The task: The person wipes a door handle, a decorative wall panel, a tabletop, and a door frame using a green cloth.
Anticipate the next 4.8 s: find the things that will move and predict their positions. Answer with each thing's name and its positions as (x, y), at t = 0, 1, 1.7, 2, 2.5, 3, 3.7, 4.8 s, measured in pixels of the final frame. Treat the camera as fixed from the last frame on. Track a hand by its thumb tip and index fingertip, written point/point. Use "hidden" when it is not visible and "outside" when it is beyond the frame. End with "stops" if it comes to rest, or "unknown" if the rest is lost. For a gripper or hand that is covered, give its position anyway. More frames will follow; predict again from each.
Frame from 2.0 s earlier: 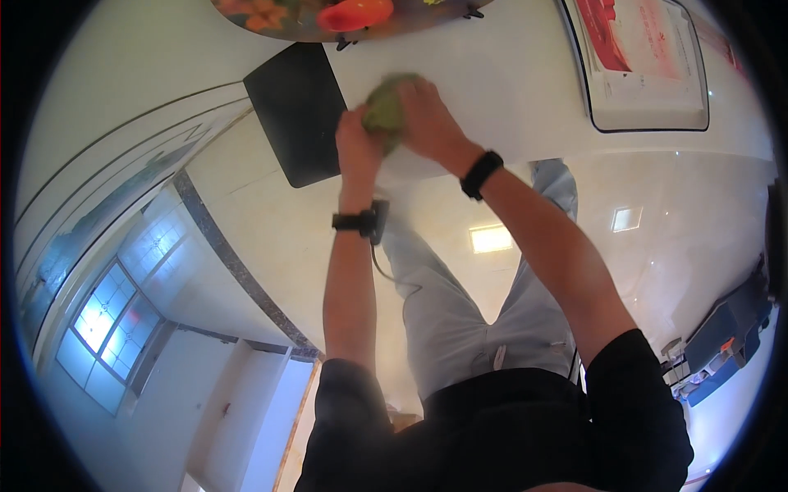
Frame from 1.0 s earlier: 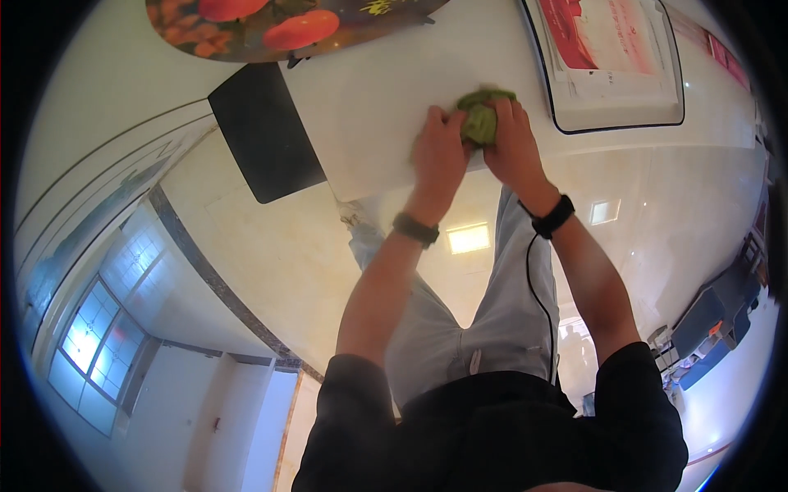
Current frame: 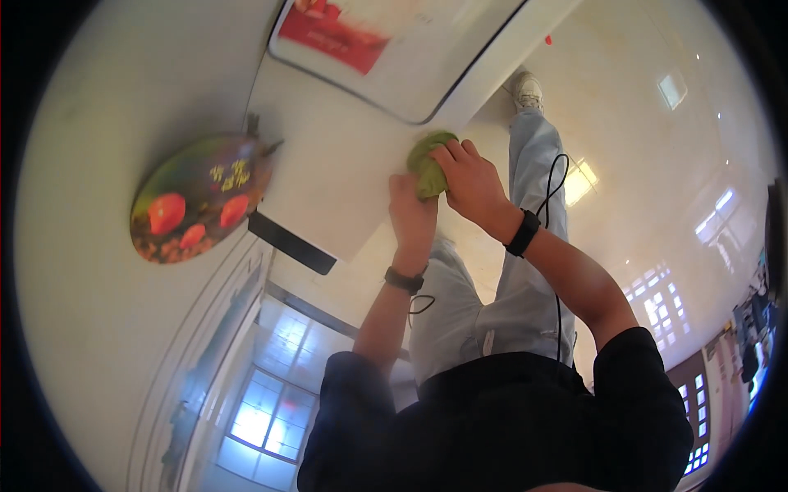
green cloth: (428, 164) (506, 107) outside outside hidden outside outside outside
left hand: (431, 188)/(421, 174) (508, 125)/(494, 104) outside outside unknown
right hand: (452, 175)/(442, 159) (524, 104)/(503, 78) outside outside unknown

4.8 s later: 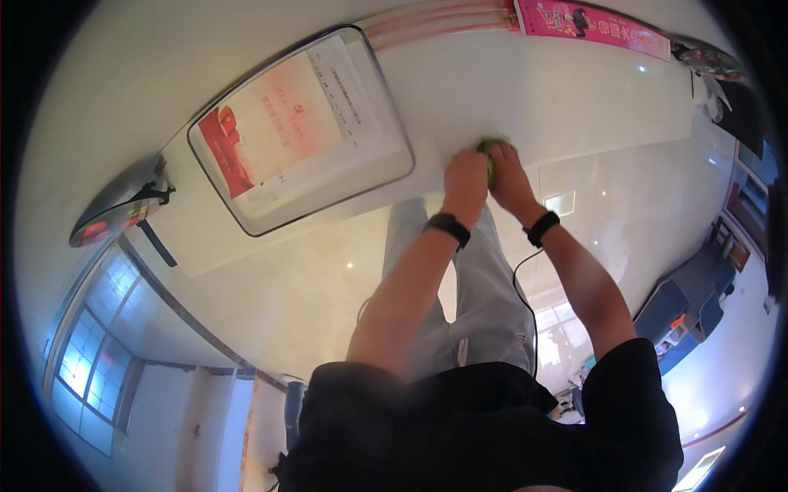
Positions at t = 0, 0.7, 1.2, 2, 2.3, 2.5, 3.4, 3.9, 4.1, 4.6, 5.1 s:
green cloth: (488, 157) (533, 78) (552, 203) hidden hidden hidden hidden hidden hidden hidden hidden
left hand: (475, 169)/(476, 165) (520, 90)/(519, 87) (545, 196)/(540, 192) unknown
right hand: (492, 169)/(488, 149) (539, 95)/(539, 72) (552, 201)/(554, 187) unknown

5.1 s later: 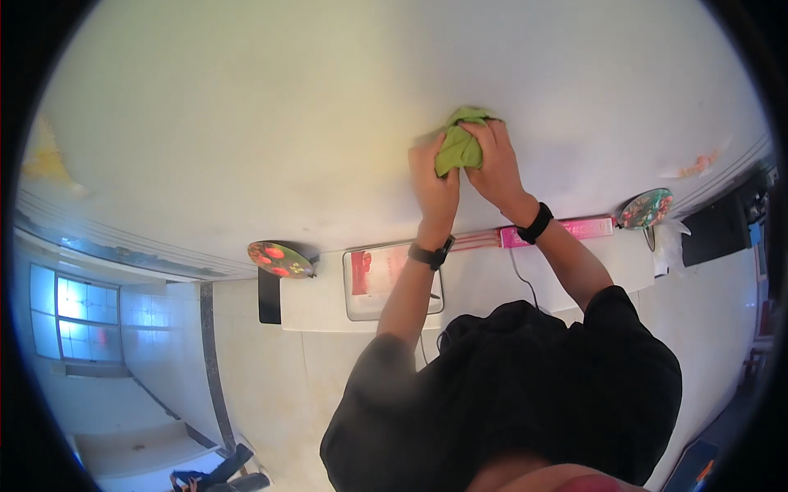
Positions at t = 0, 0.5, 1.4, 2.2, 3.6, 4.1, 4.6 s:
green cloth: (461, 140) (598, 134) (573, 277) (552, 275) (528, 303) (485, 311) (512, 307)
left hand: (454, 160)/(447, 131) (582, 146)/(590, 124) (569, 285)/(566, 274) (543, 280)/(539, 272) (520, 310)/(515, 302) (476, 334)/(464, 326) (544, 329)/(538, 330)
right hand: (472, 153)/(469, 124) (592, 144)/(603, 121) (572, 286)/(574, 270) (549, 283)/(554, 267) (524, 312)/(530, 295) (488, 320)/(494, 301) (517, 318)/(521, 299)

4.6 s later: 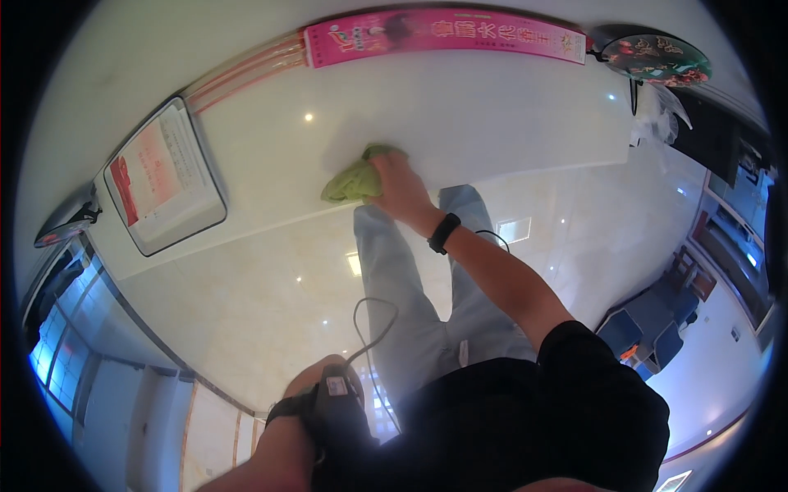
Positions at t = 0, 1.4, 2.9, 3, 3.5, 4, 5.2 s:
green cloth: (358, 177) (502, 143) hidden hidden hidden hidden hidden
right hand: (370, 196)/(374, 162) (497, 164)/(508, 141) unknown

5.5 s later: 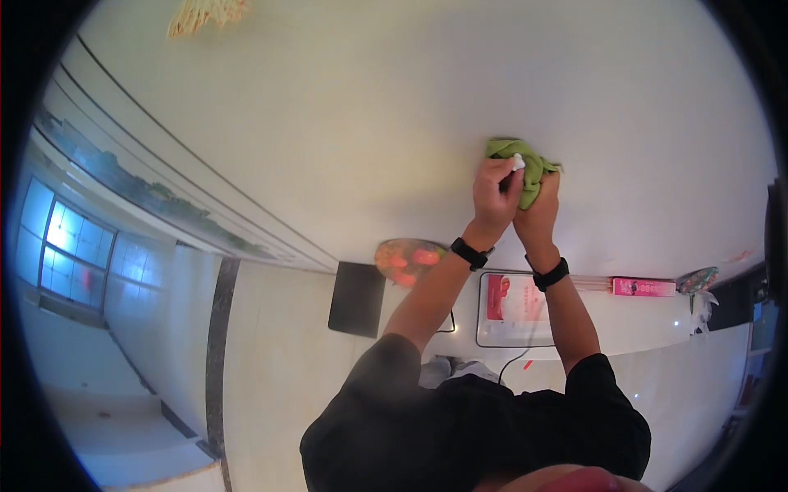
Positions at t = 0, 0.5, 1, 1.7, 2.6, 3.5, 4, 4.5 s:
green cloth: (526, 167) (450, 169) (298, 166) (370, 294) (447, 332) (420, 325) (454, 330) (448, 334)
small white tissue wad: (518, 162) (438, 165) (285, 158) (369, 287) (445, 326) (417, 319) (459, 325) (449, 327)
left hand: (522, 168)/(509, 158) (443, 169)/(431, 163) (290, 163)/(279, 159) (371, 288)/(368, 286) (446, 328)/(445, 325) (419, 322)/(416, 320) (460, 327)/(457, 323) (449, 330)/(449, 327)
right hand: (514, 176)/(530, 162) (439, 184)/(454, 172) (298, 183)/(303, 168) (368, 303)/(374, 291) (437, 345)/(451, 337) (417, 337)/(426, 327) (446, 343)/(458, 334) (441, 345)/(453, 337)

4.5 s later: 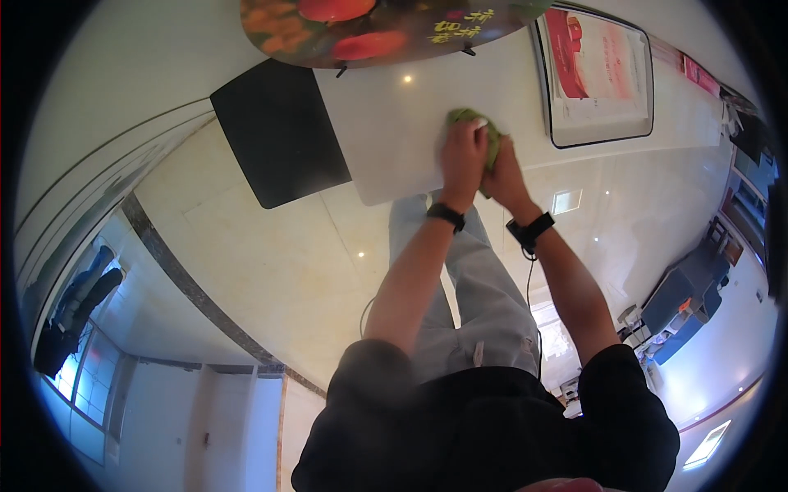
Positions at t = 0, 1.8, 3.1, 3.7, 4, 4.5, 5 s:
green cloth: (480, 135) (640, 120) (660, 97) (650, 114) (661, 94) (672, 122) (658, 117)
small white tissue wad: (480, 123) (636, 115) (666, 87) (652, 105) (664, 83) (674, 117) (655, 108)
left hand: (484, 129)/(479, 123) (641, 119)/(633, 113) (666, 91)/(663, 86) (655, 109)/(650, 104) (666, 87)/(661, 82) (675, 119)/(672, 114) (659, 111)/(651, 107)
right hand: (474, 159)/(489, 137) (642, 132)/(645, 122) (660, 103)/(661, 98) (651, 126)/(655, 116) (661, 103)/(663, 94) (671, 132)/(674, 123) (659, 130)/(661, 116)

